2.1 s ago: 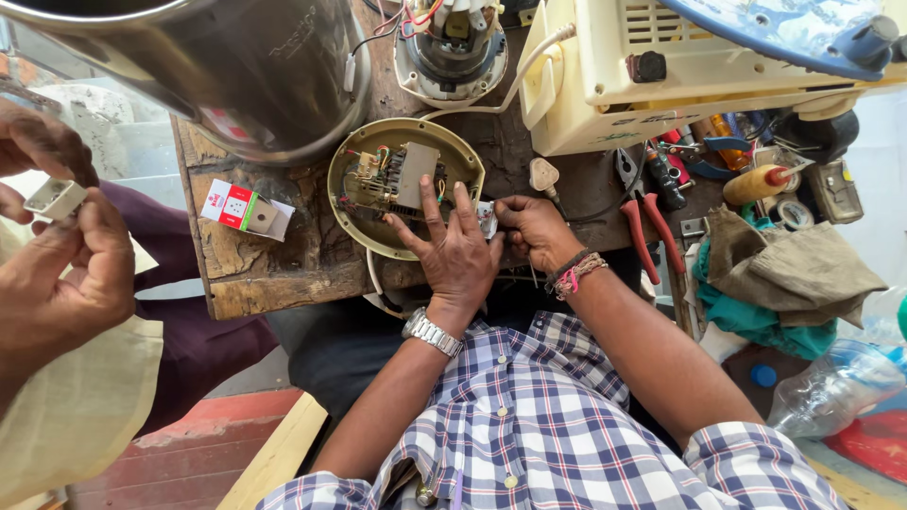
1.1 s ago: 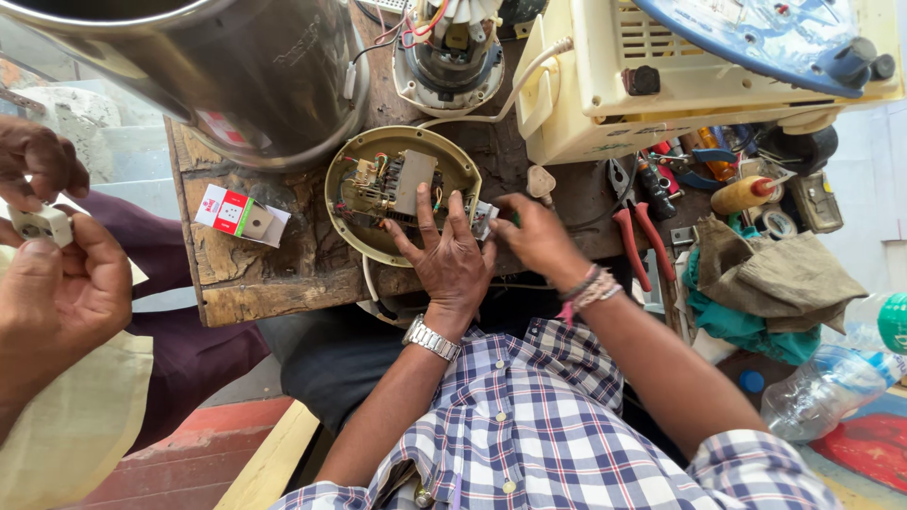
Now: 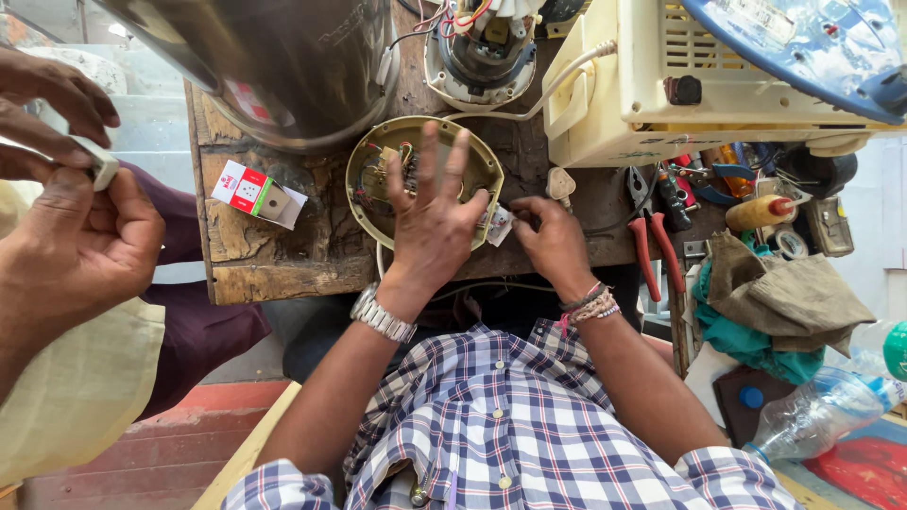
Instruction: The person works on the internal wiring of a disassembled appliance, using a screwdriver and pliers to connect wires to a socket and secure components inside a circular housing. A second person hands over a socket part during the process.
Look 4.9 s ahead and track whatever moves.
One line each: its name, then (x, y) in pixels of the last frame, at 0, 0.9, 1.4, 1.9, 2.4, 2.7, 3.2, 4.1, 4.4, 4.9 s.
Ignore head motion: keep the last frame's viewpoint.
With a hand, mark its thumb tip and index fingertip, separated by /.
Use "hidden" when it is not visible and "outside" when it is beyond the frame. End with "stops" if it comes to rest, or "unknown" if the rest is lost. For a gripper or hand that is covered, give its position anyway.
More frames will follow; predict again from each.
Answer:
right hand: (512, 220)/(513, 206) (485, 219)/(496, 207) (491, 224)/(493, 216) (491, 220)/(496, 213) (500, 213)/(502, 205) (499, 216)/(503, 203) (502, 218)/(503, 206) (497, 240)/(510, 222) (504, 239)/(514, 220) (513, 229)/(527, 213)

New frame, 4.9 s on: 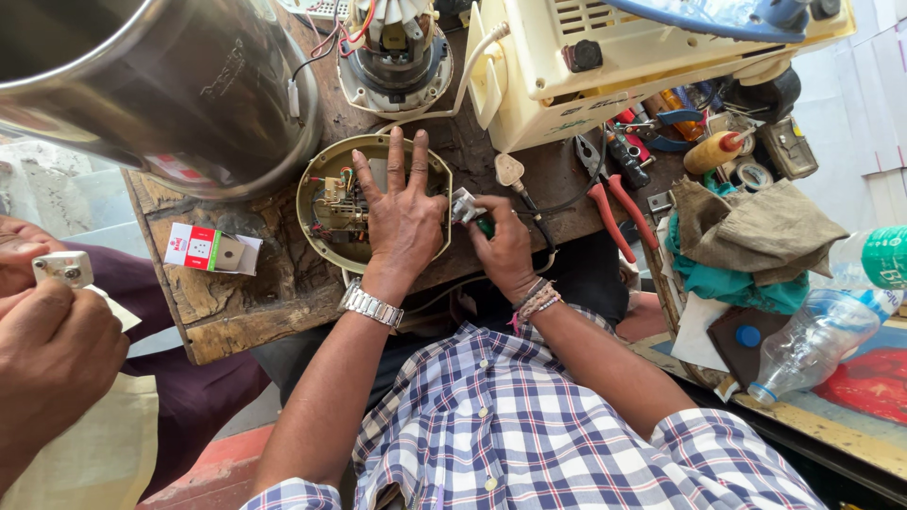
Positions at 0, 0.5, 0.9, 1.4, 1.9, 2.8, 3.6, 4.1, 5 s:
green-handled screwdriver: (483, 224) (498, 221) (504, 225) (504, 221) (504, 217) (496, 214) (498, 204) (497, 200) (499, 193)
left hand: (439, 203)/(437, 214) (435, 205)/(430, 214) (439, 204)/(435, 217) (437, 206)/(432, 215) (441, 204)/(433, 214) (445, 204)/(441, 209) (438, 205)/(437, 210) (431, 205)/(429, 213) (458, 244)/(440, 226)
right hand: (470, 222)/(479, 204) (476, 217)/(480, 206) (477, 220)/(479, 208) (479, 216)/(478, 206) (480, 215)/(479, 202) (472, 211)/(471, 200) (470, 209)/(467, 198) stops

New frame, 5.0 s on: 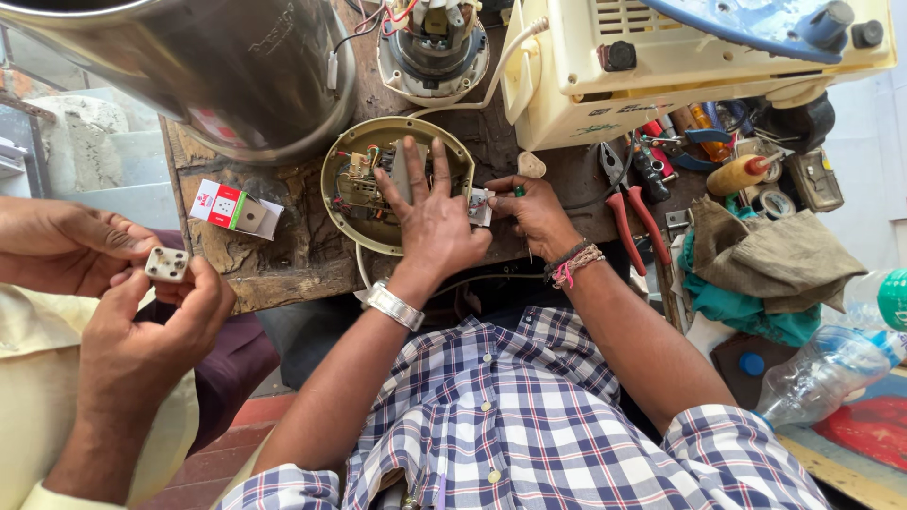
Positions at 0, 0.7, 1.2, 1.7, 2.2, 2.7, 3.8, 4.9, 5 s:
small white socket with metal terminals: (480, 207) (482, 201) (483, 203) (482, 200) (484, 194) (485, 192) (504, 199) stops
left hand: (473, 238)/(457, 219) (477, 202)/(458, 206) (481, 211)/(452, 190) (480, 201)/(465, 200) (468, 201)/(462, 199) (474, 196)/(461, 194) (480, 182)/(462, 174) (504, 213)/(515, 209) (504, 212)/(516, 206)
right hand: (490, 199)/(487, 190) (490, 200)/(486, 189) (491, 200)/(489, 189) (492, 198)/(490, 187) (524, 191)/(515, 161) (496, 190)/(498, 164) (506, 193)/(502, 182) stops

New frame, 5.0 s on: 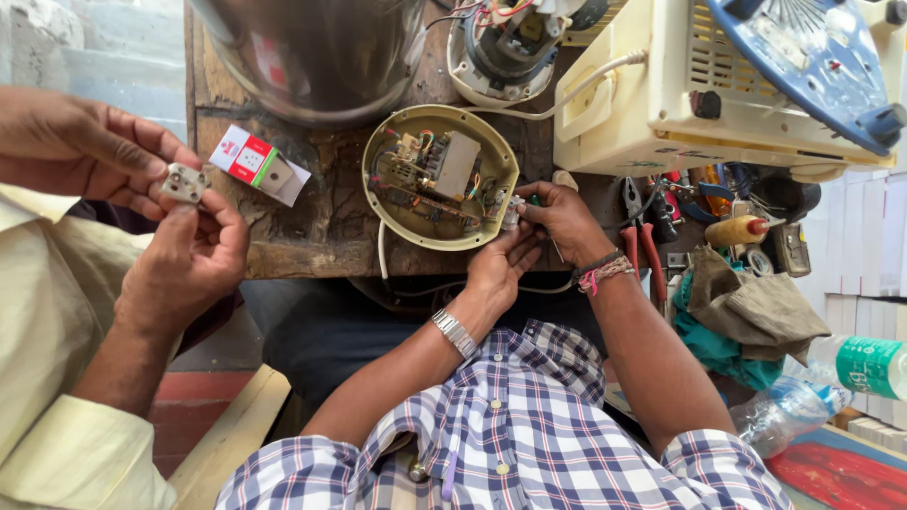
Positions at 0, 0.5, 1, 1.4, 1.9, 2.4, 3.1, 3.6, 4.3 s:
green-handled screwdriver: (534, 203) (539, 198) (572, 189) (497, 178) (487, 184) hidden hidden hidden hidden
right hand: (519, 206)/(514, 198) (521, 203)/(517, 194) (565, 193)/(560, 175) (514, 190)/(492, 159) (504, 193)/(485, 170) (503, 206)/(479, 184) (480, 203)/(456, 166) (482, 198)/(449, 168) (472, 197)/(445, 169)

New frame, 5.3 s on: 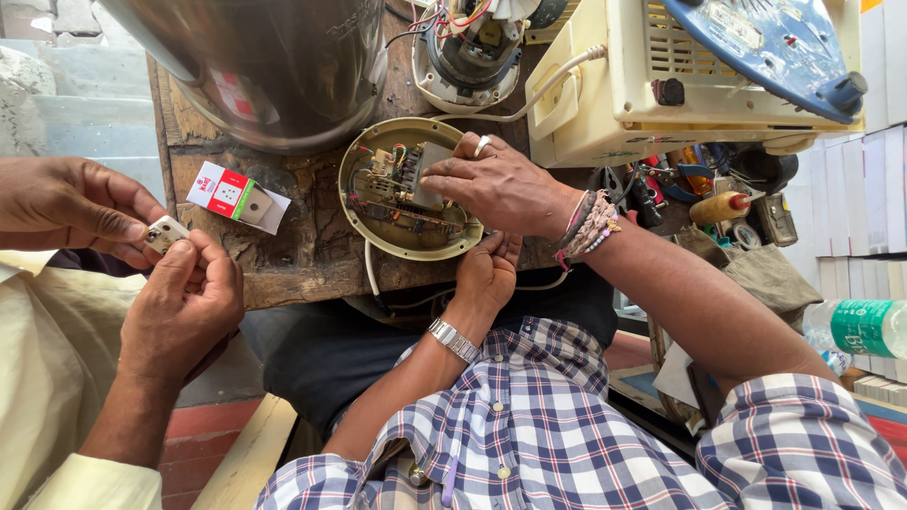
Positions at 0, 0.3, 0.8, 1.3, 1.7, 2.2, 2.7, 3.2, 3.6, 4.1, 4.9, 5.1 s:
left hand: (496, 228)/(498, 219) (495, 229)/(497, 221) (491, 230)/(492, 221) (485, 231)/(487, 222) (483, 231)/(485, 223) (479, 233)/(481, 225) (480, 232)/(481, 224) (496, 266)/(503, 260) (467, 220)/(464, 214) (453, 204)/(455, 205) (464, 210)/(466, 207) (464, 210)/(466, 207)
right hand: (454, 201)/(423, 179) (450, 205)/(423, 181) (452, 206)/(423, 185) (448, 207)/(429, 190) (441, 216)/(425, 200) (437, 210)/(416, 194) (437, 215)/(421, 204) (539, 178)/(526, 153) (476, 241)/(490, 198) (476, 244)/(486, 217) (473, 215)/(476, 205) (477, 215)/(478, 204)

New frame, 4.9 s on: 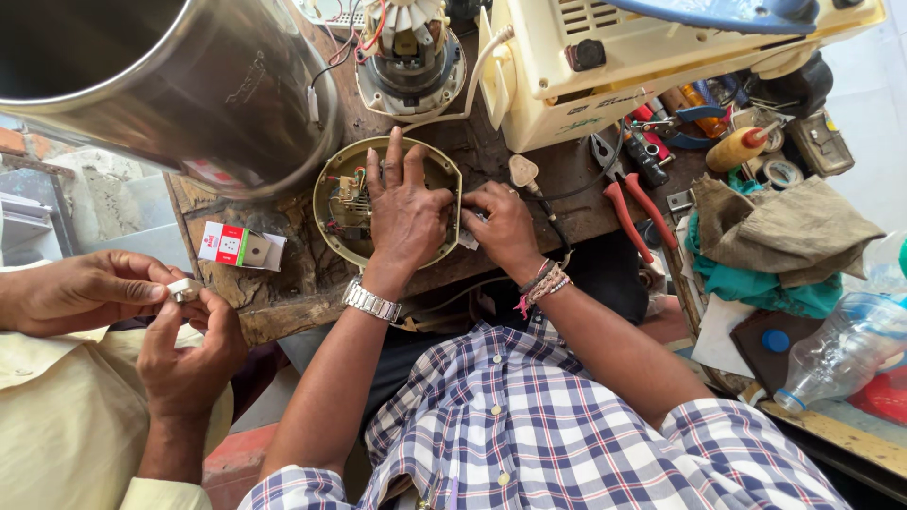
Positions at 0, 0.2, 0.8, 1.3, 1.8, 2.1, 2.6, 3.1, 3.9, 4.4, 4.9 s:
green-handled screwdriver: hidden hidden hidden hidden (641, 201) (574, 195) (556, 203) stops
blue-handled cutting pliers: (689, 125) (689, 125) (689, 125) (689, 125) (689, 125) (689, 125) (676, 118) (582, 255) (537, 299) (542, 253) (507, 204)
left hand: (447, 211)/(449, 207) (447, 211)/(449, 207) (454, 201)/(456, 203) (455, 209)/(452, 208) (441, 227)/(438, 224) (438, 227)/(434, 225) (435, 223)/(431, 222) (500, 257)/(489, 229) (510, 317)/(513, 302) (448, 221)/(443, 213) (450, 218)/(446, 215)
right hand: (461, 213)/(461, 202) (464, 212)/(463, 201) (474, 217)/(474, 210) (466, 200)/(458, 200) (633, 206)/(638, 192) (586, 225)/(574, 206) (669, 116)/(671, 95) (579, 249)/(577, 234) (533, 275)/(501, 271) (535, 271)/(517, 234) (511, 237)/(491, 183)

